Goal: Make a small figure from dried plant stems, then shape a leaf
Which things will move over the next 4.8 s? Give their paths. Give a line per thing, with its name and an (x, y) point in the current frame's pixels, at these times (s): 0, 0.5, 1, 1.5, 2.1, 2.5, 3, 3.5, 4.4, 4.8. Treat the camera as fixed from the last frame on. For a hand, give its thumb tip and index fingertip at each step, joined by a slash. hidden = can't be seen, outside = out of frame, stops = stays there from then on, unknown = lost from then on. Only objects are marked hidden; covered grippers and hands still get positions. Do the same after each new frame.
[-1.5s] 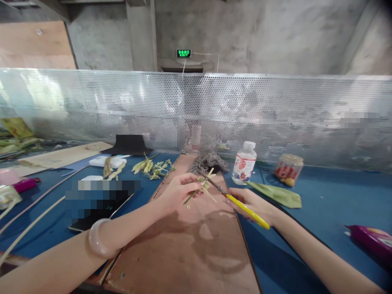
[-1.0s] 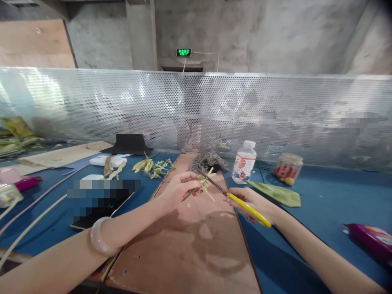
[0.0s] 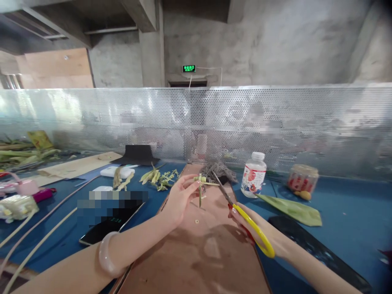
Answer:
scissors with yellow and red handles: (236, 209) (242, 201) (236, 214) (236, 215) (236, 214) (236, 215) (242, 202) (234, 208) (232, 213) (233, 212)
small woven plant-stem figure: (202, 180) (203, 184) (208, 190) (209, 191) (209, 191) (208, 191) (200, 183) (203, 180) stops
left hand: (200, 183)/(198, 177) (201, 184)/(201, 182) (207, 191)/(207, 191) (209, 193)/(208, 193) (209, 193)/(208, 194) (208, 192)/(208, 193) (199, 182)/(200, 182) (201, 183)/(201, 181) (203, 183)/(203, 180) (205, 186)/(204, 181)
right hand: (231, 210)/(231, 217) (235, 202)/(238, 211) (228, 218)/(234, 223) (227, 219)/(233, 224) (228, 218)/(236, 225) (229, 217)/(235, 225) (235, 204)/(239, 211) (230, 213)/(233, 218) (226, 214)/(232, 222) (227, 215)/(231, 221)

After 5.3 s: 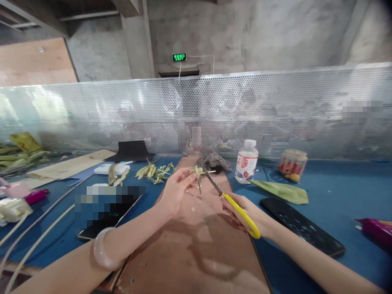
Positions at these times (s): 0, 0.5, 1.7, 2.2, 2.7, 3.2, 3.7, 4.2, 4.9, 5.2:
right hand: (218, 202)/(225, 209) (218, 200)/(225, 211) (217, 198)/(227, 214) (218, 199)/(228, 214) (220, 194)/(223, 210) (219, 197)/(223, 212) (219, 196)/(223, 212) (220, 195)/(223, 214) (217, 198)/(225, 216) (217, 198)/(226, 216)

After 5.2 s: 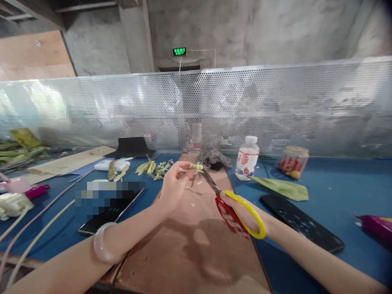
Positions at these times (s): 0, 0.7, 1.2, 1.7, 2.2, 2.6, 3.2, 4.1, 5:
scissors with yellow and red handles: (222, 195) (228, 185) (232, 183) (234, 188) (235, 188) (234, 187) (232, 195) (230, 198) (230, 199)
small woven plant-stem figure: (198, 168) (198, 170) (208, 187) (208, 183) (208, 182) (203, 173) (191, 162) (196, 166) (199, 169)
left hand: (195, 171)/(192, 167) (197, 172)/(192, 164) (213, 195)/(206, 175) (212, 189)/(209, 181) (212, 188)/(209, 181) (201, 175)/(202, 174) (189, 164)/(191, 164) (193, 167)/(196, 168) (199, 175)/(201, 172)
right hand: (217, 194)/(225, 212) (224, 182)/(224, 198) (219, 190)/(227, 193) (220, 193)/(228, 188) (221, 190)/(230, 186) (224, 192)/(232, 199) (221, 201)/(229, 206) (220, 204)/(229, 209) (220, 207)/(229, 210)

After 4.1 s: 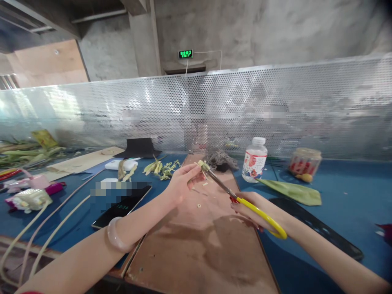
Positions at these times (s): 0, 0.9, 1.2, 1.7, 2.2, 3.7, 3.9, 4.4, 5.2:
scissors with yellow and red handles: (238, 199) (237, 201) (237, 201) (235, 202) (236, 202) (234, 202) (234, 202) (238, 193) (246, 184)
small woven plant-stem figure: (203, 167) (206, 169) (207, 171) (208, 171) (208, 172) (210, 173) (210, 174) (205, 170) (211, 175)
left hand: (200, 168)/(203, 169) (206, 176)/(208, 173) (208, 178)/(210, 173) (209, 179)/(210, 174) (210, 179)/(211, 175) (211, 182)/(211, 178) (211, 182)/(211, 175) (202, 173)/(206, 172) (211, 181)/(212, 175)
right hand: (227, 206)/(236, 211) (227, 208)/(237, 212) (226, 208)/(235, 212) (226, 208)/(234, 214) (225, 208)/(234, 214) (225, 207)/(234, 215) (224, 208)/(232, 213) (229, 195)/(236, 205) (235, 185)/(240, 195)

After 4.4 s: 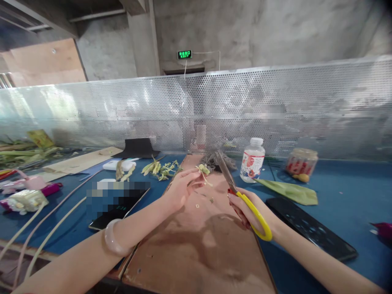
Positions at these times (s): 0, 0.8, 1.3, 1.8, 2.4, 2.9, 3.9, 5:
scissors with yellow and red handles: (236, 193) (244, 184) (243, 190) (241, 190) (243, 184) (242, 194) (242, 202) (242, 202)
small woven plant-stem figure: (203, 171) (209, 175) (218, 189) (220, 191) (218, 188) (218, 187) (220, 189) (220, 193)
left hand: (200, 173)/(204, 172) (209, 182)/(210, 175) (220, 198)/(221, 190) (223, 198)/(226, 192) (221, 192)/(221, 189) (220, 190)/(221, 186) (222, 192)/(221, 182) (220, 197)/(219, 192)
right hand: (227, 195)/(233, 205) (233, 185)/(237, 195) (227, 193)/(235, 192) (227, 194)/(233, 192) (233, 190)/(236, 189) (240, 198)/(249, 201) (230, 200)/(223, 193) (227, 201)/(222, 188)

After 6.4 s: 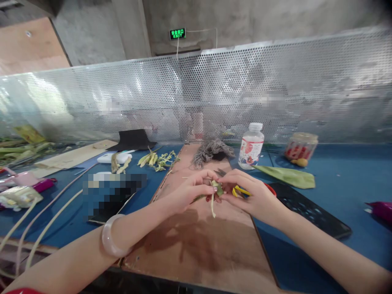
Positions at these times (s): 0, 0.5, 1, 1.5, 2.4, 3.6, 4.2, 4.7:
scissors with yellow and red handles: (237, 189) (237, 189) (237, 189) (237, 189) (237, 189) (240, 185) (227, 171) (220, 180)
small woven plant-stem figure: (216, 188) (216, 188) (216, 187) (216, 179) (215, 179) (206, 164) (192, 150) (185, 146)
left hand: (217, 192)/(219, 185) (216, 192)/(219, 186) (214, 187)/(218, 184) (218, 183)/(222, 178) (220, 184)/(220, 180) (206, 166)/(205, 164) (195, 153)/(191, 146) (188, 150)/(182, 142)
right hand: (224, 195)/(218, 186) (222, 197)/(220, 190) (223, 195)/(220, 189) (228, 182)/(220, 173) (227, 181)/(221, 180) (238, 189)/(246, 187) (226, 175)/(223, 182) (220, 185)/(215, 192)

